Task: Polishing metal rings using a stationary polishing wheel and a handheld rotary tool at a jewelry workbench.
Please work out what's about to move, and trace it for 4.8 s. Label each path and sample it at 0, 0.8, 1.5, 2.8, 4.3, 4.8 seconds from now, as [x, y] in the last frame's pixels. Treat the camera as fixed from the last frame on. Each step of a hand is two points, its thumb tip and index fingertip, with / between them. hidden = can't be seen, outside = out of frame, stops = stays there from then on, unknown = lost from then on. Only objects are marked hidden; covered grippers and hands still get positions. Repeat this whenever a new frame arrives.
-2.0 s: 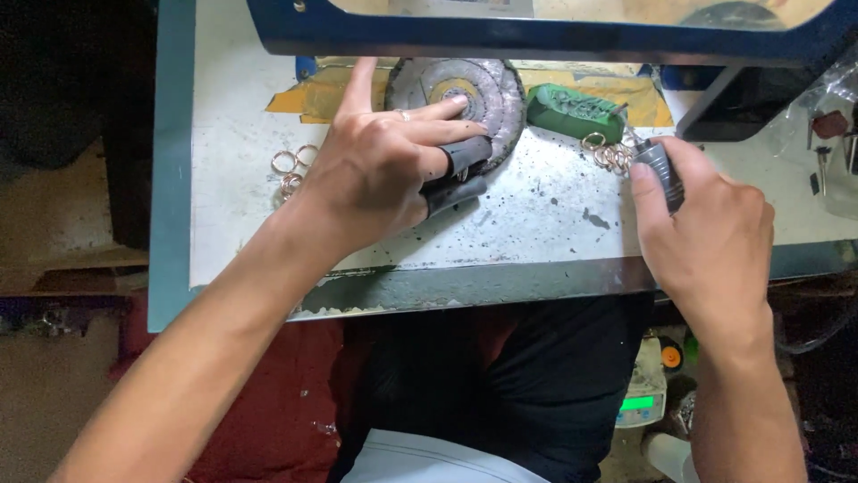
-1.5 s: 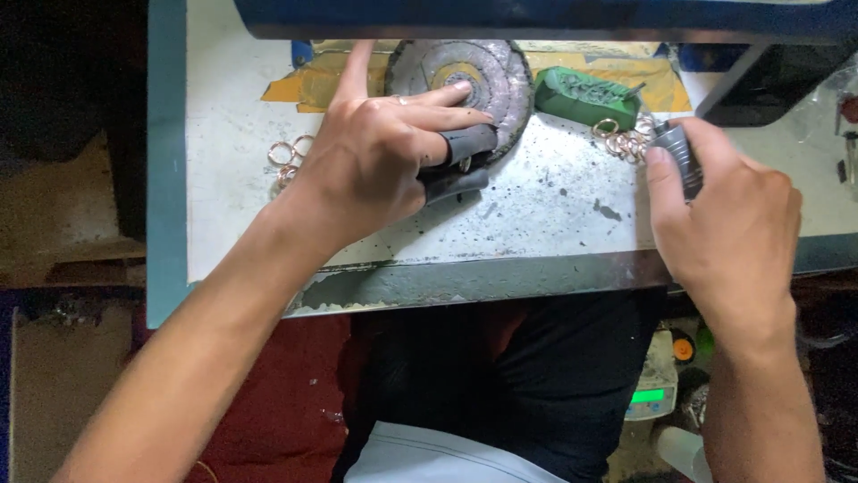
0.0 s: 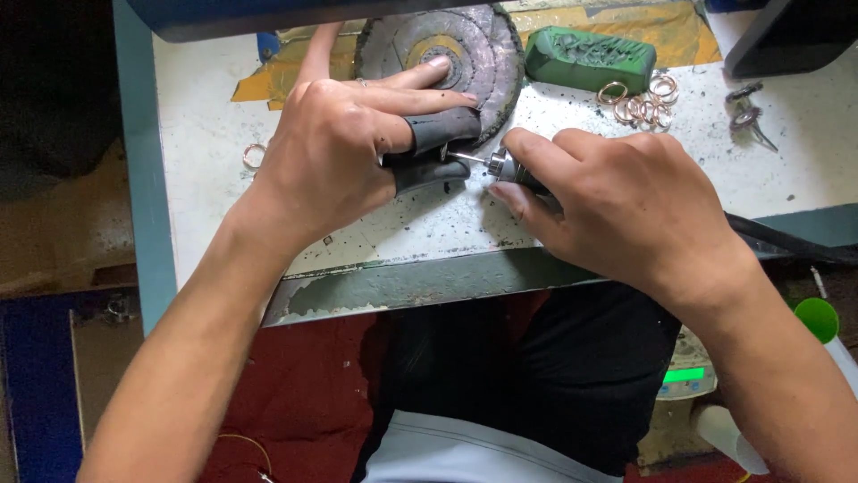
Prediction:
right hand: [504, 194]/[526, 144] [512, 186]/[525, 140] [507, 186]/[518, 137] [513, 189]/[522, 142] [507, 184]/[516, 133] [510, 185]/[511, 132]

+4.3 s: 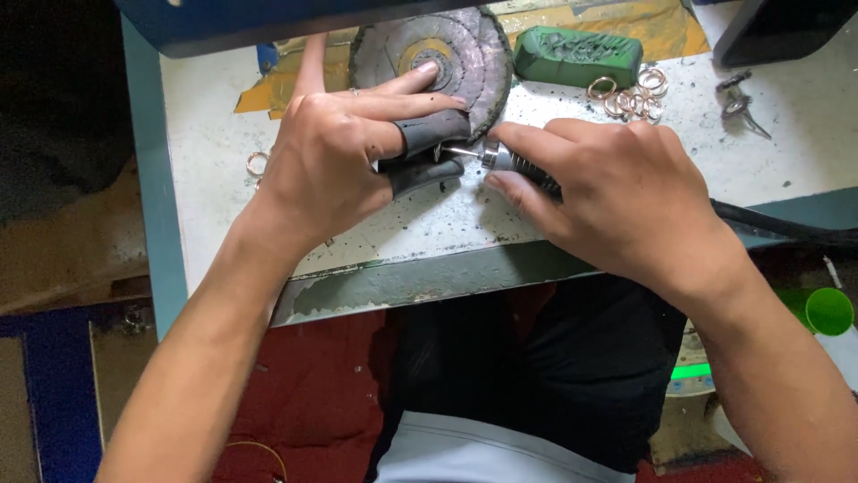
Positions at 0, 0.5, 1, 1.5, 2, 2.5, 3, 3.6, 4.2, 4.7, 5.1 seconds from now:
handheld rotary tool: [520, 165] [522, 165] [518, 167] [521, 166] [516, 169] [519, 169] [516, 170] [626, 177] [618, 181] [630, 181] [656, 189]
metal ring: [437, 153] [439, 152] [437, 153] [437, 154] [436, 154] [436, 156] [436, 156] [438, 152] [436, 151] [432, 155] [355, 157]
left hand: [423, 151]/[452, 145] [420, 147]/[454, 143] [435, 148]/[457, 142] [425, 152]/[451, 146] [437, 143]/[446, 158] [423, 152]/[453, 150] [420, 142]/[447, 159] [451, 159]/[451, 143] [458, 168]/[456, 139] [444, 178]/[449, 151] [347, 164]/[345, 109]
right hand: [499, 182]/[507, 132] [502, 183]/[501, 131] [502, 188]/[507, 133] [503, 186]/[506, 133] [499, 189]/[510, 136] [505, 189]/[506, 135] [501, 189]/[507, 133] [594, 179]/[605, 123] [587, 187]/[599, 124] [594, 190]/[608, 125] [617, 195]/[636, 127]

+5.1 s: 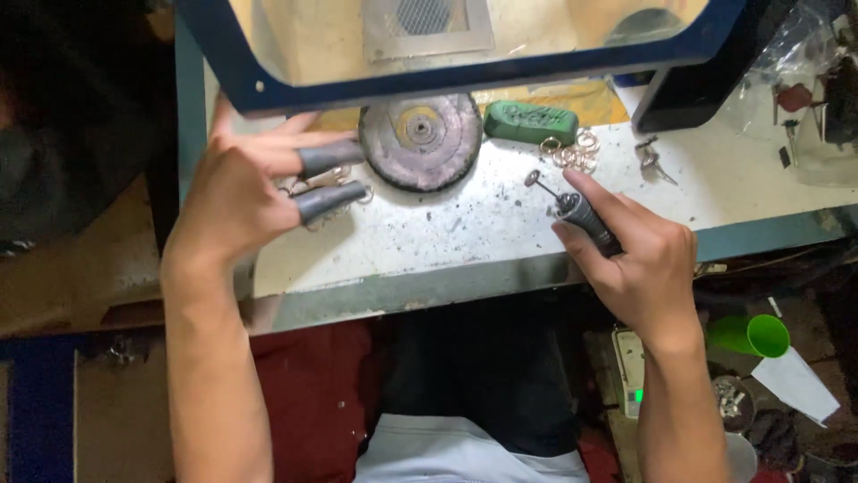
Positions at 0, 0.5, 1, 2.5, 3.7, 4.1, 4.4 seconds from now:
handheld rotary tool: [586, 220] [591, 214] [585, 218] [475, 177] [522, 204] [598, 170] [598, 172]
left hand: [359, 198]/[360, 159] [347, 180]/[327, 140] [349, 143]/[328, 157] [372, 202]/[374, 210] [388, 201]/[402, 210] [401, 199]/[409, 209] [393, 198]/[406, 211]
right hand: [559, 225]/[569, 176] [562, 223]/[577, 170] [561, 227]/[570, 169] [445, 196]/[443, 121] [494, 210]/[521, 161] [582, 172]/[600, 157] [582, 172]/[602, 153]

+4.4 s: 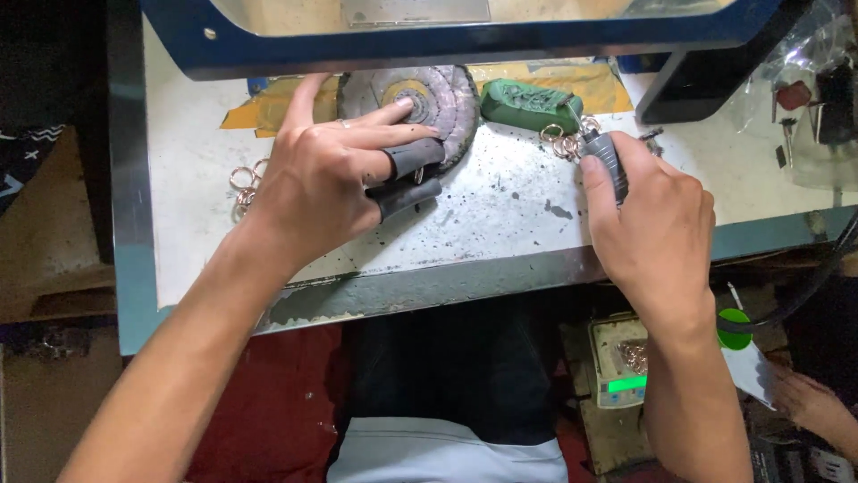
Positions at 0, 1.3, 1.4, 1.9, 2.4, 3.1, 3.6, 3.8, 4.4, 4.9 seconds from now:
handheld rotary tool: [606, 164] [484, 196] [482, 195] [483, 196] [486, 195] [487, 190] [485, 193] stops
left hand: [378, 184]/[393, 200] [376, 169]/[413, 179] [371, 173]/[414, 180] [365, 166]/[406, 185] [376, 176]/[418, 181] [382, 175]/[424, 176] [375, 175]/[422, 177] [377, 175]/[422, 179] [383, 181]/[423, 181] [387, 182]/[427, 174]
right hand: [591, 163]/[610, 142] [472, 211]/[483, 169] [471, 213]/[483, 168] [474, 215]/[488, 177] [479, 213]/[481, 173] [475, 204]/[480, 169] [475, 213]/[479, 173] stops

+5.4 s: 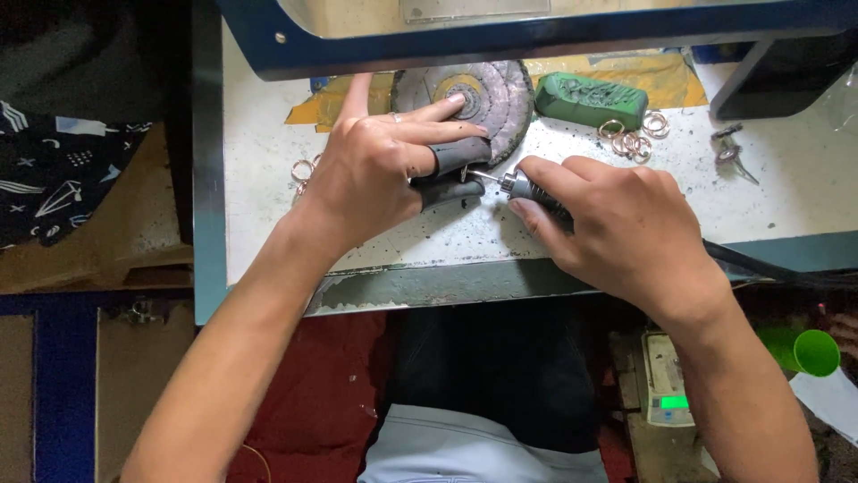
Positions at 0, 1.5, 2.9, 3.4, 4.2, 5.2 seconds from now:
handheld rotary tool: [534, 192] [534, 195] [537, 193] [530, 194] [529, 197] [591, 207]
left hand: [423, 171]/[466, 174] [428, 172]/[470, 173] [458, 184]/[464, 167] [455, 181]/[465, 167] [458, 185]/[462, 169] [436, 175]/[446, 192]
right hand: [521, 210]/[533, 169] [519, 208]/[524, 174] [529, 201]/[516, 168] [528, 214]/[518, 169] [528, 216]/[521, 176] [577, 229]/[583, 167]

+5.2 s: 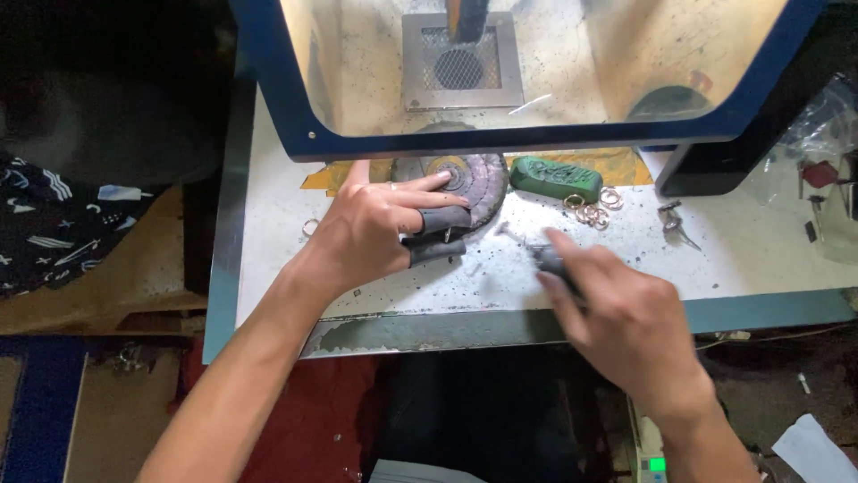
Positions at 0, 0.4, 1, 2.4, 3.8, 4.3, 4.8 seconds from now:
handheld rotary tool: [554, 264] [677, 249] [630, 185] [468, 219] [472, 229] [617, 221] [624, 218]
metal ring: [446, 235] [413, 228] hidden hidden hidden hidden hidden
left hand: [425, 235]/[433, 249] [408, 232]/[419, 231] [361, 225]/[360, 211] [421, 238]/[424, 236] [423, 232]/[434, 237] [422, 244]/[426, 249] [417, 240]/[426, 248]
right hand: [543, 283]/[546, 231] [656, 261]/[673, 206] [616, 205]/[635, 165] [459, 233]/[450, 173] [454, 243]/[464, 151] [596, 219]/[623, 201] [600, 212]/[626, 197]

